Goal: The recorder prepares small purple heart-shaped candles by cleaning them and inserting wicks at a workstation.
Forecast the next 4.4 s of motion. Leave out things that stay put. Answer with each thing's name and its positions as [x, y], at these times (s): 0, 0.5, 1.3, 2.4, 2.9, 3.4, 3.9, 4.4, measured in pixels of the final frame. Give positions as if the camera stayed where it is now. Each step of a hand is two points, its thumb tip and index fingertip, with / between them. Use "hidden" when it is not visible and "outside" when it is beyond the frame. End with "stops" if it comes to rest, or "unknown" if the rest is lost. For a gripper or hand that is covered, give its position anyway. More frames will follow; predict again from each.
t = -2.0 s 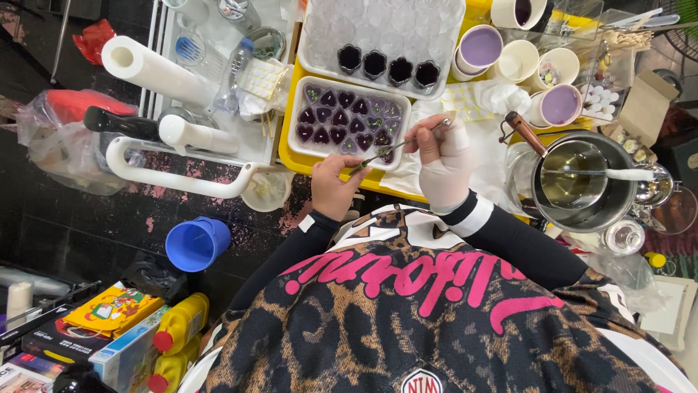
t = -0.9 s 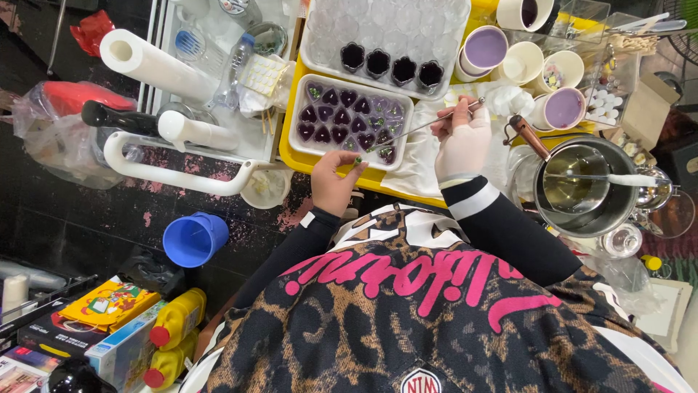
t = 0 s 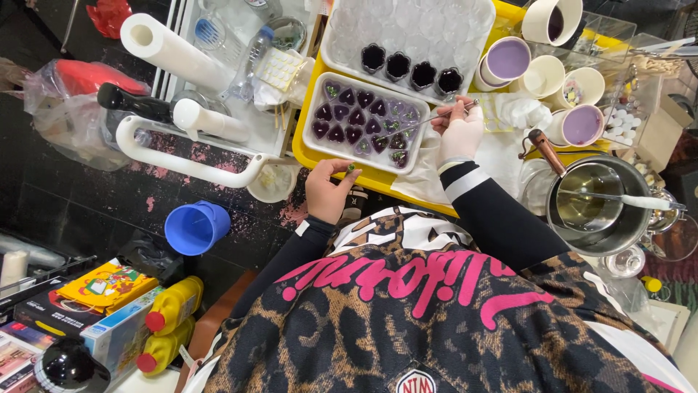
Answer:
long thin metal spoon: [425, 121] [423, 124] [423, 124] [428, 124] [427, 122] [426, 132] [461, 143] [465, 165]
tiny vial of green glitter: [350, 168] [351, 168] [352, 170] [352, 171] [351, 172] [359, 165] [380, 163] [396, 167]
left hand: [358, 171]/[348, 164] [359, 171]/[348, 166] [359, 173]/[349, 166] [360, 174]/[351, 166] [360, 174]/[350, 167] [367, 167]/[358, 160] [390, 166]/[383, 159] [404, 174]/[399, 166]
right hand: [460, 102]/[456, 97] [458, 105]/[452, 101] [458, 107]/[452, 103] [463, 105]/[457, 102] [459, 100]/[453, 98] [469, 109]/[460, 106] [514, 129]/[498, 125] [492, 170]/[483, 161]

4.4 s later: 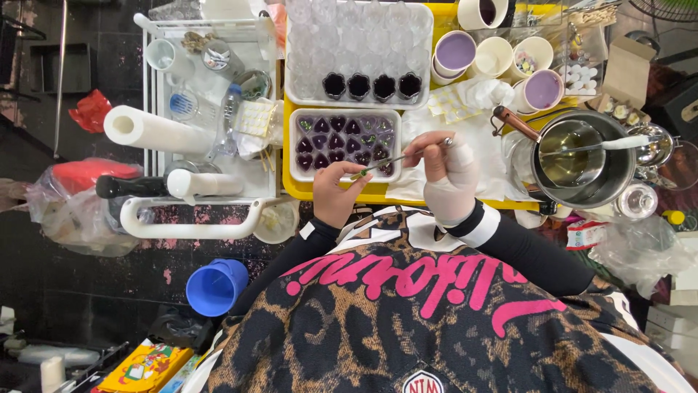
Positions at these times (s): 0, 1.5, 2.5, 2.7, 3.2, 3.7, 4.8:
long thin metal spoon: [406, 155] [406, 152] [395, 122] [393, 119] [389, 116] [392, 120] [398, 124]
tiny vial of green glitter: [359, 175] [348, 177] [321, 170] [317, 171] stops
left hand: [369, 178]/[361, 172] [356, 180]/[346, 176] [330, 171]/[319, 168] [325, 172]/[313, 169] stops
right hand: [430, 151]/[422, 145] [442, 134]/[431, 131] [437, 98]/[425, 98] [430, 95]/[420, 95] [423, 91]/[410, 92] [424, 97]/[412, 99] [432, 101]/[424, 102]

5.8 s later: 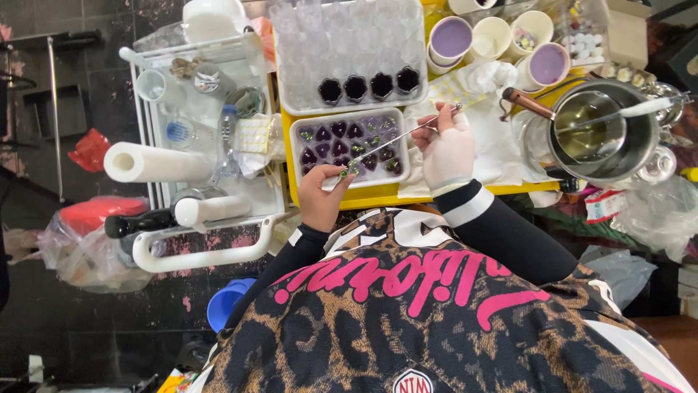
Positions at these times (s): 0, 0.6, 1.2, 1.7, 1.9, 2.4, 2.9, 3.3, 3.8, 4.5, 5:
long thin metal spoon: [405, 134] [436, 147] [413, 157] [398, 159] [408, 147] [412, 133] [408, 114] [404, 109] [397, 107] [390, 102] [393, 101]
tiny vial of green glitter: [346, 172] [357, 176] [353, 180] [353, 180] [353, 179] [354, 171] [332, 174] [324, 180] stops
left hand: [351, 176]/[341, 171] [363, 179]/[352, 173] [362, 183]/[353, 176] [363, 182]/[354, 175] [363, 181]/[354, 174] [360, 176]/[350, 170] [340, 176]/[330, 172] [332, 181]/[321, 177] stops
right hand: [450, 106]/[437, 106] [491, 125]/[478, 120] [442, 146]/[435, 140] [418, 150]/[413, 145] [440, 126]/[431, 123] [454, 102]/[443, 103] [450, 88]/[440, 88] [442, 84]/[432, 84] [429, 82]/[418, 83] [418, 74]/[408, 76] [421, 75]/[412, 76]

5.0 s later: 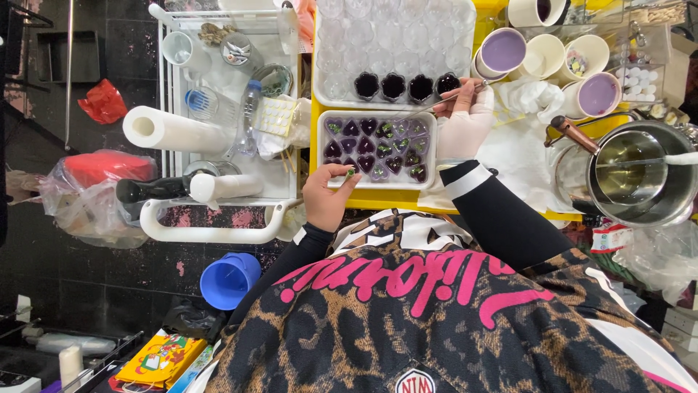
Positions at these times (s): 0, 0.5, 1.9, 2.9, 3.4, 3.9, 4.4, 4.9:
long thin metal spoon: [435, 105] [434, 107] [443, 109] [444, 154] [432, 156] [434, 135] [435, 122] [437, 106]
tiny vial of green glitter: [350, 172] [351, 173] [353, 172] [374, 171] [374, 175] [372, 173] [365, 168] [349, 162]
left hand: [357, 176]/[348, 170] [358, 176]/[347, 170] [361, 175]/[350, 169] [383, 175]/[373, 169] [383, 178]/[374, 173] [381, 175]/[370, 170] [374, 170]/[362, 165] [358, 166]/[347, 159]
right hand: [471, 82]/[461, 82] [464, 87]/[455, 85] [487, 88]/[475, 84] [485, 146]/[477, 136] [461, 144]/[453, 140] [482, 105]/[468, 100] [484, 93]/[470, 90] [488, 88]/[476, 86]

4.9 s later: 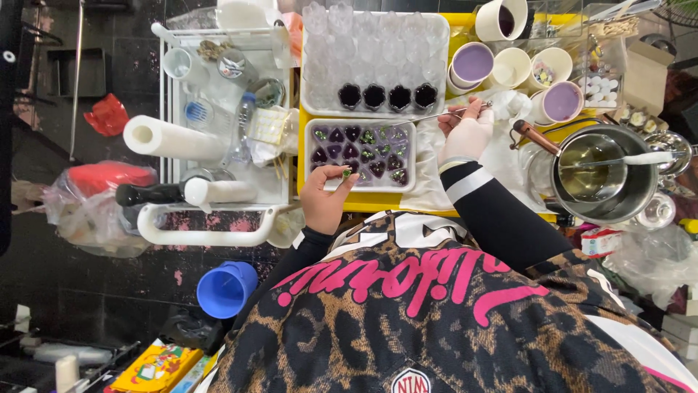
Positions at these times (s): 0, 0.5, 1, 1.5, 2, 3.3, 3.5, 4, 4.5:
long thin metal spoon: [431, 117] [425, 117] [430, 114] [420, 109] [432, 112] [396, 137] [397, 136] [402, 128] [393, 109]
tiny vial of green glitter: [346, 174] [340, 169] [338, 170] [339, 172] [340, 171] [341, 174] [340, 174] [341, 165] [322, 181]
left hand: [355, 177]/[344, 171] [347, 173]/[336, 166] [346, 174]/[335, 167] [347, 175]/[336, 169] [348, 173]/[337, 169] [352, 175]/[341, 170] [351, 175]/[340, 170] [347, 169]/[337, 165] [329, 183]/[319, 179]
right hand: [480, 99]/[468, 97] [471, 100]/[461, 97] [475, 96]/[464, 93] [454, 93]/[446, 91] [480, 95]/[469, 91] [431, 111]/[421, 109] [435, 109]/[424, 107] [446, 99]/[434, 98] [432, 84]/[420, 84]

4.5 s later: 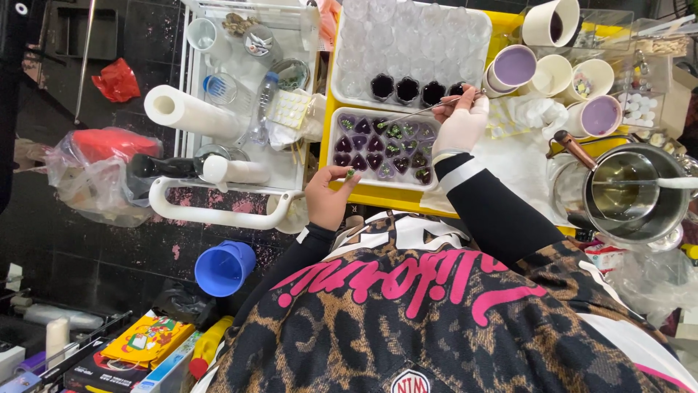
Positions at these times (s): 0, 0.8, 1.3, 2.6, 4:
long thin metal spoon: [430, 109] [426, 101] [428, 100] [421, 114] [440, 119]
right hand: [474, 88]/[461, 87] [463, 78]/[452, 78] [465, 77]/[454, 76] [447, 96]/[437, 96] [486, 98]/[474, 94]

